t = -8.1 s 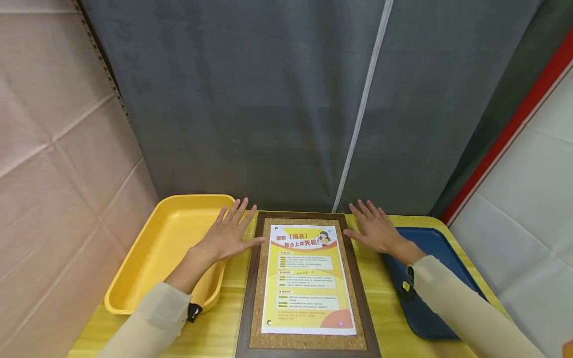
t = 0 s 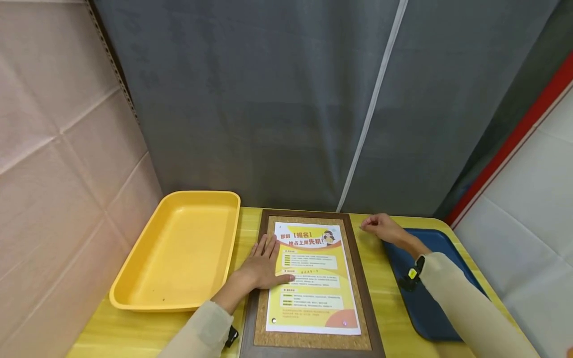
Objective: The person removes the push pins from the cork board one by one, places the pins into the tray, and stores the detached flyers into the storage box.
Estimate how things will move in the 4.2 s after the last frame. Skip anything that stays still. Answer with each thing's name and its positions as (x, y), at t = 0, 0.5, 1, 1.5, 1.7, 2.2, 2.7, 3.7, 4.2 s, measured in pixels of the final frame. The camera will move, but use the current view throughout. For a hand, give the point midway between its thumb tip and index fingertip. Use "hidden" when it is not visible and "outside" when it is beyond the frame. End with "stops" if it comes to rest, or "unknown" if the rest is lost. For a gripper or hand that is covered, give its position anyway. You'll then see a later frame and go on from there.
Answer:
silver push pin: hidden (381, 231) (390, 236) (391, 238) (391, 239) (392, 240) (391, 239) hidden hidden

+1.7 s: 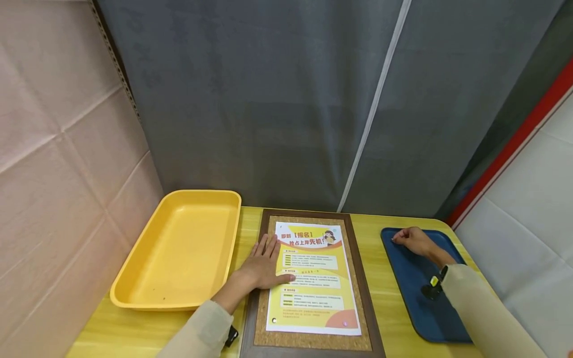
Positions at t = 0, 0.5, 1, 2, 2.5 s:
right hand: (397, 242) (397, 242) (397, 239) (366, 230) (352, 230)

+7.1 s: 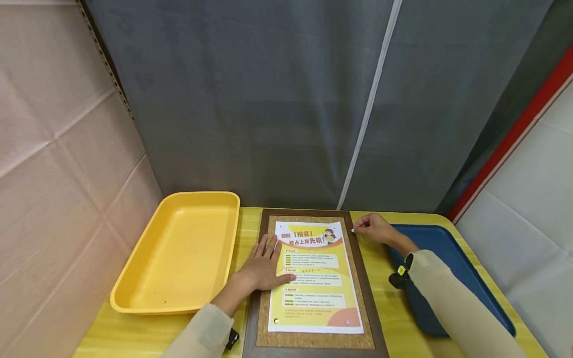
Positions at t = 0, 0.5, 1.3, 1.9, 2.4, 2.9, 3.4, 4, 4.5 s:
white push pin: hidden (369, 228) (391, 232) (398, 237) (399, 238) (399, 240) hidden hidden (400, 239)

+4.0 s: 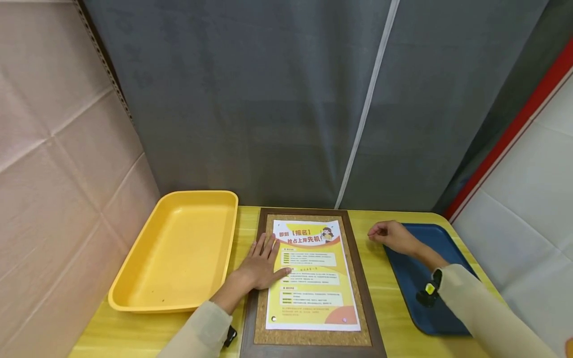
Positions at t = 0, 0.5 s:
right hand: (371, 238) (353, 246)

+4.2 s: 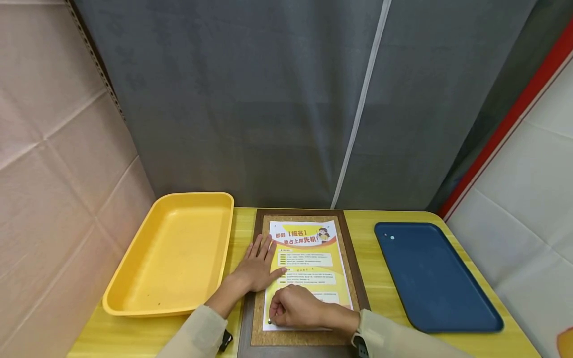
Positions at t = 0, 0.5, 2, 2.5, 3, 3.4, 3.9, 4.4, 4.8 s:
dark brass push pin: (269, 320) (270, 320) (271, 320) (280, 314) (295, 305) (307, 298) (319, 282) (330, 270) (339, 263)
right hand: (273, 321) (273, 323) (275, 324) (284, 319) (300, 308) (311, 301) (324, 285) (334, 274) (342, 267)

